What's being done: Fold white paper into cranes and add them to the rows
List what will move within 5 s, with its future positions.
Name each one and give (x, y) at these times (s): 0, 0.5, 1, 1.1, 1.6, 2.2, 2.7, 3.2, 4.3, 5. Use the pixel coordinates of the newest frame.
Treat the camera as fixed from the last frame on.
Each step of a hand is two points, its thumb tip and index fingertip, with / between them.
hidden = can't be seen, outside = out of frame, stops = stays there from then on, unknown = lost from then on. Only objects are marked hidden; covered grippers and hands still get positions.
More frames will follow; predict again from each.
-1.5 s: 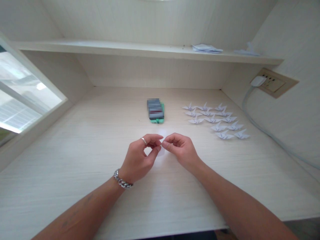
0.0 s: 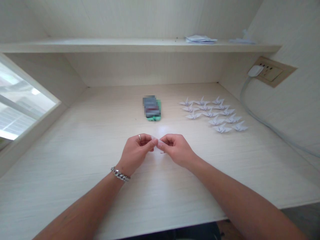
partly folded white paper: (158, 143) (157, 142) (157, 140) (157, 139) (156, 138) (155, 140) (157, 138) (156, 137) (152, 141) (155, 142)
left hand: (158, 140)/(156, 142) (161, 141)/(156, 146) (160, 140)/(157, 145) (159, 140)/(156, 145) (157, 140)/(156, 139) (151, 140)/(154, 142) (157, 141)/(153, 132) (158, 139)/(156, 142) (148, 131)/(146, 137) (155, 137)/(151, 143)
right hand: (156, 144)/(158, 148) (157, 138)/(160, 145) (159, 136)/(161, 142) (161, 133)/(162, 141) (160, 140)/(158, 141) (160, 141)/(157, 143) (159, 140)/(158, 138) (154, 143)/(158, 147) (153, 148)/(157, 153) (157, 140)/(158, 146)

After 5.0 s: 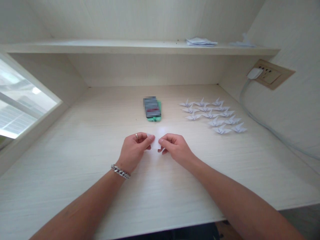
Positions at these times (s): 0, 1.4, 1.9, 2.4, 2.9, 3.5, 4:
left hand: (156, 137)/(152, 143) (155, 137)/(156, 134) (156, 139)/(156, 136) (155, 138)/(155, 139) (151, 134)/(149, 133) (157, 137)/(155, 138) (156, 136)/(154, 137)
right hand: (157, 140)/(159, 146) (158, 142)/(156, 136) (157, 143)/(158, 139) (157, 143)/(160, 142) (158, 141)/(159, 142) (157, 145)/(161, 144) (158, 143)/(164, 140)

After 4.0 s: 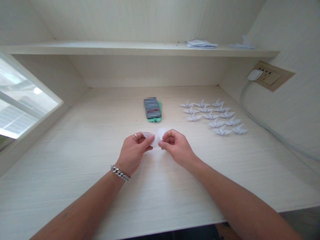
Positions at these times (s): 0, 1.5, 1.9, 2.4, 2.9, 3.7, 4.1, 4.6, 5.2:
left hand: (157, 137)/(154, 138) (162, 145)/(157, 137) (161, 145)/(156, 138) (160, 140)/(157, 143) (158, 139)/(156, 141) (161, 141)/(160, 142) (160, 142)/(158, 138) (155, 138)/(155, 134) (156, 140)/(155, 133)
right hand: (158, 143)/(164, 141) (159, 140)/(161, 145) (159, 141)/(162, 147) (157, 143)/(163, 150) (158, 141)/(161, 147) (159, 140)/(160, 145) (158, 141)/(159, 138) (162, 139)/(161, 137) (161, 140)/(158, 137)

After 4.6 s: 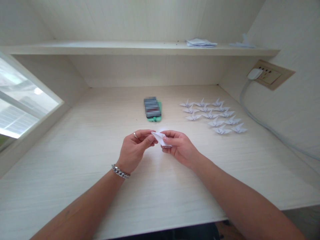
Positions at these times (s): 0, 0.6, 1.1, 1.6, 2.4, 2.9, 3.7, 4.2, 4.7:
left hand: (155, 137)/(155, 133) (156, 139)/(154, 133) (158, 139)/(154, 134) (159, 140)/(154, 135) (160, 143)/(157, 146) (161, 144)/(159, 146) (160, 141)/(157, 146) (159, 139)/(156, 143) (158, 141)/(153, 135)
right hand: (162, 139)/(161, 136) (160, 140)/(158, 136) (154, 146)/(155, 136) (160, 136)/(159, 140) (161, 135)/(163, 138) (159, 141)/(162, 134) (159, 139)/(162, 145) (157, 143)/(161, 148) (159, 140)/(159, 139)

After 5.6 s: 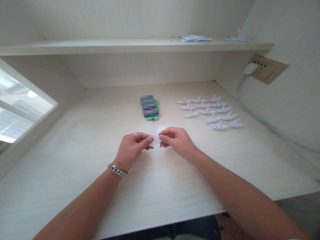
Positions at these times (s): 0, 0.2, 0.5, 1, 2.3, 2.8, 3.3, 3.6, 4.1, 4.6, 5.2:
partly folded white paper: (156, 140) (157, 137) (160, 132) (158, 134) (152, 139) (153, 141) (155, 144) (155, 144) (155, 145) stops
left hand: (156, 138)/(154, 142) (154, 137)/(153, 138) (146, 131)/(143, 130) (159, 135)/(157, 137) (151, 141)/(149, 135) (152, 142)/(150, 139) (155, 145)/(154, 143) stops
right hand: (158, 137)/(159, 137) (159, 134)/(161, 135) (165, 129)/(167, 129) (160, 134)/(161, 133) (156, 140)/(154, 134) (156, 141)/(154, 138) (156, 144)/(155, 143) stops

